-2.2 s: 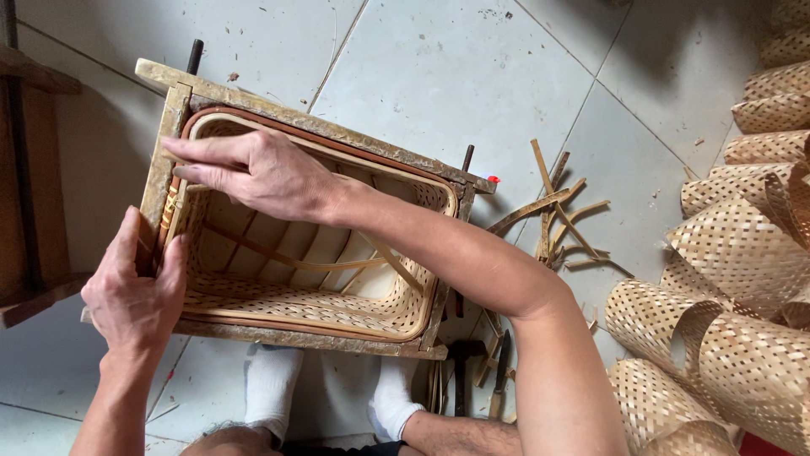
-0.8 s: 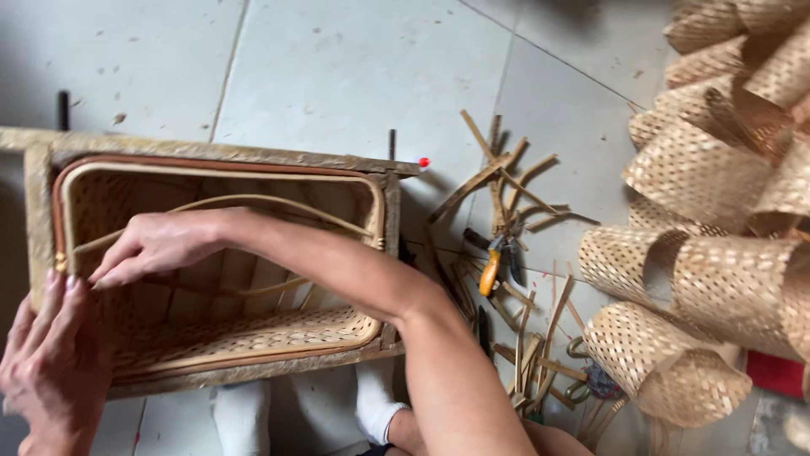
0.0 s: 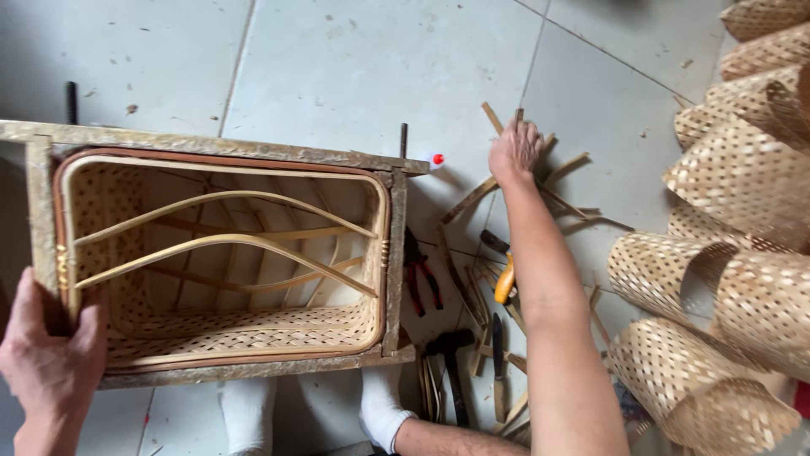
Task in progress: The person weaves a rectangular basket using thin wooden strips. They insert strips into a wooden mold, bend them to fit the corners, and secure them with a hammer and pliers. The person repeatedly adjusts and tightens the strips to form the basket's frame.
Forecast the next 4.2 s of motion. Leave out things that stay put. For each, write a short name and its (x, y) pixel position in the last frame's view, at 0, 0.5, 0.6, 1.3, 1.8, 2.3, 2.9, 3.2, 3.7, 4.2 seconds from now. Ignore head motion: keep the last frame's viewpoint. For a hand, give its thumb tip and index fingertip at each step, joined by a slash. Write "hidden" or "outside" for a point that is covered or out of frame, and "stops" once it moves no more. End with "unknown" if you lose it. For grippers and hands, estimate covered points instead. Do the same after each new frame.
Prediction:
thin bent bamboo strip: (529, 175) (555, 129) (506, 128) (248, 123) (230, 164) (239, 198) (232, 195) (213, 175) (253, 179) (274, 166)
left hand: (91, 308)/(38, 287) (97, 321)/(41, 306) (93, 321)/(37, 306) (98, 324)/(50, 312) (99, 319)/(46, 304) (89, 326)/(21, 303) (81, 321)/(7, 297) (83, 240)/(20, 200) (241, 141)/(218, 142) (253, 175)/(232, 123)
right hand: (493, 136)/(511, 117) (483, 45)/outside (300, 121)/(265, 77) (104, 59)/(49, 25) (95, 163)/(57, 146) (106, 226)/(98, 220) (116, 222)/(109, 213) (173, 136)/(155, 120) (326, 207)/(328, 187) (300, 202)/(322, 179)

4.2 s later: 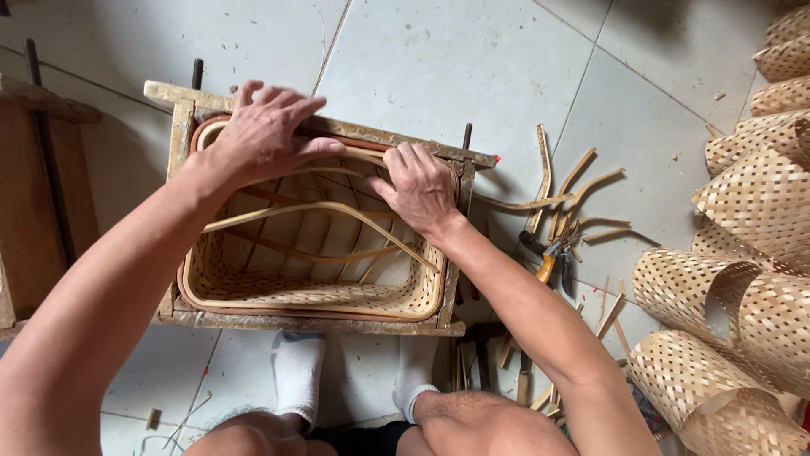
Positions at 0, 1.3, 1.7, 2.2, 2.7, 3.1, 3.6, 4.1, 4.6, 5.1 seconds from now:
thin bent bamboo strip: (348, 152) (317, 138) (308, 149) (317, 148) (319, 149) (322, 152) (334, 152) (340, 180) (346, 183) (326, 183)
left hand: (338, 155)/(323, 108) (371, 222)/(365, 224) (347, 226)/(346, 207) (339, 181)/(343, 169) (331, 167)/(339, 168) (334, 170)/(345, 174) (209, 268)/(152, 237) (203, 260)/(168, 239) (204, 258)/(170, 236) (191, 223)/(167, 208)
right hand: (368, 186)/(392, 166) (397, 174)/(434, 188) (433, 128)/(434, 134) (360, 174)/(370, 159) (360, 172)/(372, 164) (349, 167)/(367, 157) (237, 192)/(253, 172) (232, 183)/(250, 165) (233, 179)/(250, 168) (207, 156)/(225, 150)

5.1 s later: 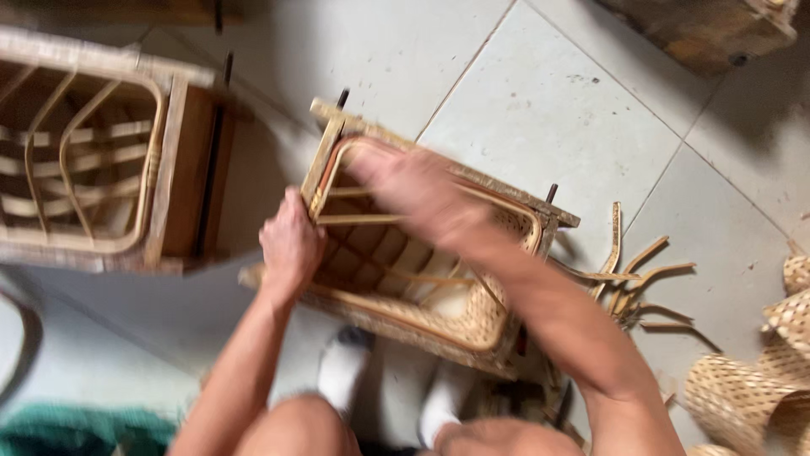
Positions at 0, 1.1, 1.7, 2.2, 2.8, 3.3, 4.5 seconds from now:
wooden mold with woven basket: (418, 247) (418, 247) (418, 247) (418, 247) (410, 242) (395, 253) (384, 248)
thin bent bamboo strip: (437, 205) (413, 245) (413, 256) (410, 250) (434, 254) stops
thin curved bamboo strip: (595, 276) (595, 276) (595, 276) (595, 276) (595, 276) (595, 276) (528, 257)
left hand: (307, 214)/(294, 197) (298, 249)/(275, 226) (309, 248)/(314, 227) (324, 243)/(301, 205) (481, 189)/(464, 157) (456, 185)/(427, 165) (421, 352)/(427, 319)
right hand: (360, 162)/(368, 160) (330, 225)/(311, 205) (333, 244)/(319, 233) (364, 242)/(370, 202) (547, 311)/(552, 296) (582, 273)/(583, 259) (531, 223)/(537, 201)

